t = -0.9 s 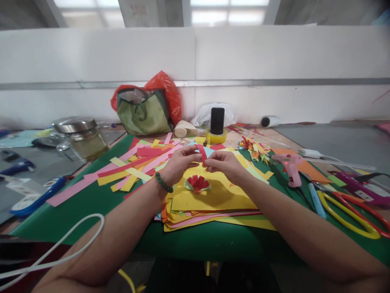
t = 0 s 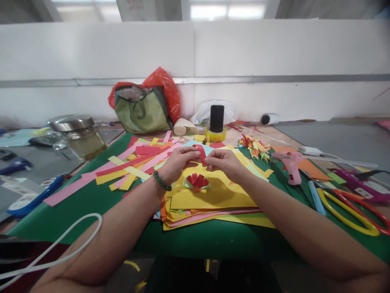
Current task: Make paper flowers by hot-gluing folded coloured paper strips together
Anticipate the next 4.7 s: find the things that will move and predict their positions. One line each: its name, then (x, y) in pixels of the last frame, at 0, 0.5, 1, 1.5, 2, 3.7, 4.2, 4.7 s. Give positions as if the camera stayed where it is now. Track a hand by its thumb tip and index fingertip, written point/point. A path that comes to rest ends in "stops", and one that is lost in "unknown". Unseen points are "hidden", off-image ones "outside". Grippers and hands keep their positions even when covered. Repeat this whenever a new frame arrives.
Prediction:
small folded red paper strip: (201, 154) (201, 153) (201, 153) (201, 154) (203, 154) (196, 147) (198, 152) (199, 154)
yellow-handled scissors: (342, 208) (342, 208) (342, 208) (342, 208) (342, 208) (333, 200) hidden hidden
right hand: (202, 160)/(206, 163) (202, 158)/(207, 162) (202, 159)/(206, 163) (204, 157)/(207, 159) (204, 162)/(210, 157) (343, 205)/(338, 196) unknown

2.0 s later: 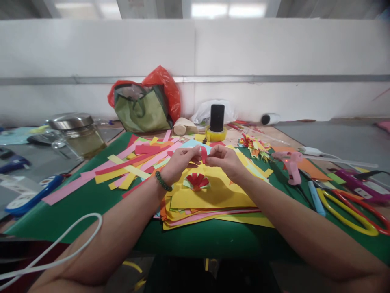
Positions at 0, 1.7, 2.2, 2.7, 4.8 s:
small folded red paper strip: (204, 154) (197, 146) (198, 152) (199, 154) (191, 146)
yellow-handled scissors: (343, 208) (335, 201) hidden hidden (340, 220)
left hand: (207, 148)/(202, 159) (202, 148)/(195, 150) (204, 154)/(199, 158) (205, 155)/(199, 156) (191, 145)/(191, 144)
right hand: (205, 161)/(211, 157) (342, 206)/(338, 196) unknown

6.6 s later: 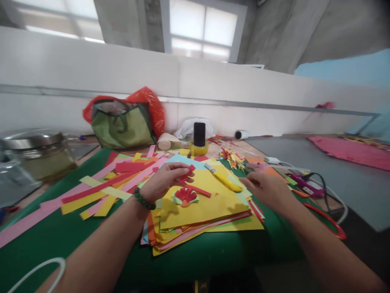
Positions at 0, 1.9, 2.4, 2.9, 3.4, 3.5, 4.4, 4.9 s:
small folded red paper strip: (190, 170) (199, 186) (194, 174) (187, 165) (191, 167) (191, 167) (195, 170) (195, 171)
pink hot glue gun: (262, 169) hidden (266, 165) (262, 171) (258, 178) stops
left hand: (195, 170)/(192, 170) (201, 187)/(200, 189) (198, 176)/(196, 175) (190, 166)/(185, 165) (195, 170)/(187, 170) (195, 170)/(188, 170) (196, 175)/(194, 174) (198, 174)/(197, 176)

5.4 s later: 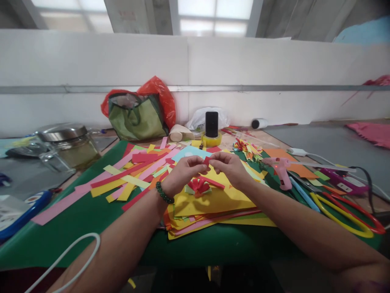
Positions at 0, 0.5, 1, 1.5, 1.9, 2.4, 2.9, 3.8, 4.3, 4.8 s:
small folded red paper strip: (207, 162) (196, 180) hidden hidden hidden hidden (199, 185) stops
red and green paper flower: (198, 186) (198, 186) (198, 186) (198, 186) (198, 186) (198, 199) (217, 155) (204, 158) (204, 163) (207, 173)
pink hot glue gun: (280, 170) (280, 170) (280, 170) (280, 170) (280, 170) (280, 170) (280, 170) (281, 170) (284, 166) (312, 179)
left hand: (209, 166)/(207, 166) (185, 153)/(183, 151) (187, 156)/(185, 153) (189, 167)/(185, 169) (185, 165)/(184, 163) (187, 166)/(185, 164) (195, 183)/(195, 180) (202, 160)/(197, 165) (203, 162)/(199, 163) (203, 171)/(204, 173)
right hand: (209, 161)/(209, 161) (197, 180)/(192, 173) (209, 173)/(203, 170) (236, 187)/(246, 191) (194, 182)/(192, 178) (199, 193)/(193, 185) (223, 152)/(220, 146) (285, 178)/(303, 195) (281, 171)/(290, 178) (282, 189)/(282, 181)

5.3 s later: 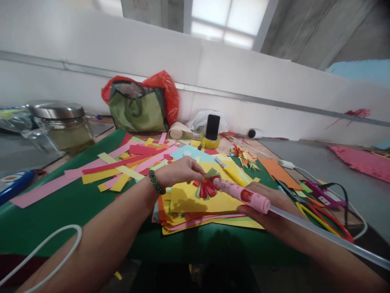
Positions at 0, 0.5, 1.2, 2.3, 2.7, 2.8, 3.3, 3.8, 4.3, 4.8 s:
small folded red paper strip: (198, 183) (198, 183) (198, 183) (198, 183) (198, 183) (198, 183) (196, 183) (203, 186) (210, 156) (209, 160)
red and green paper flower: (207, 185) (206, 189) (205, 192) (202, 148) (201, 153) (200, 152) (195, 148) (198, 152) (202, 161) (205, 167)
pink hot glue gun: (244, 195) (241, 199) (242, 204) (283, 175) (277, 178) (284, 184) stops
left hand: (205, 181)/(208, 184) (203, 184)/(206, 187) (202, 185)/(202, 192) (197, 152)/(191, 151) (195, 154)/(191, 154) (194, 153)/(191, 152) (193, 147)/(185, 147) (195, 150)/(187, 149) (199, 159)/(193, 158) (204, 164)/(198, 163)
right hand: (237, 204)/(242, 206) (238, 205)/(245, 210) (241, 206)/(250, 215) (269, 178)/(282, 196) (265, 191)/(273, 201) (245, 196)/(247, 202) (201, 183)/(192, 186) (204, 192)/(198, 190) (211, 161)/(214, 162) (211, 162)/(210, 164)

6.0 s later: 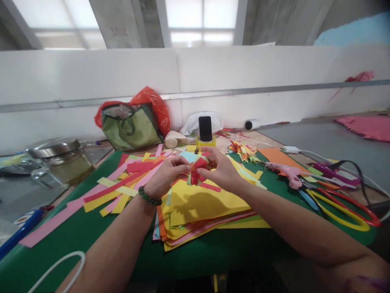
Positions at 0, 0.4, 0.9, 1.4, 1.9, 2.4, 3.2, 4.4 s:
small folded red paper strip: (200, 164) (201, 165) (201, 167) (202, 168) (201, 166) (203, 167) (203, 167) (185, 149)
red and green paper flower: (197, 172) (198, 174) (200, 176) (200, 177) (199, 174) (201, 177) (201, 176) (186, 155)
left hand: (197, 168)/(189, 168) (197, 170)/(191, 170) (197, 171)/(192, 171) (198, 174)/(193, 173) (197, 171)/(191, 171) (199, 173)/(194, 172) (198, 173)/(193, 172) (183, 158)/(177, 157)
right hand: (197, 170)/(199, 150) (198, 170)/(198, 153) (201, 169)/(199, 153) (200, 171)/(199, 155) (209, 155)/(208, 145) (201, 172)/(198, 154) (203, 166)/(201, 152) (211, 149)/(213, 144)

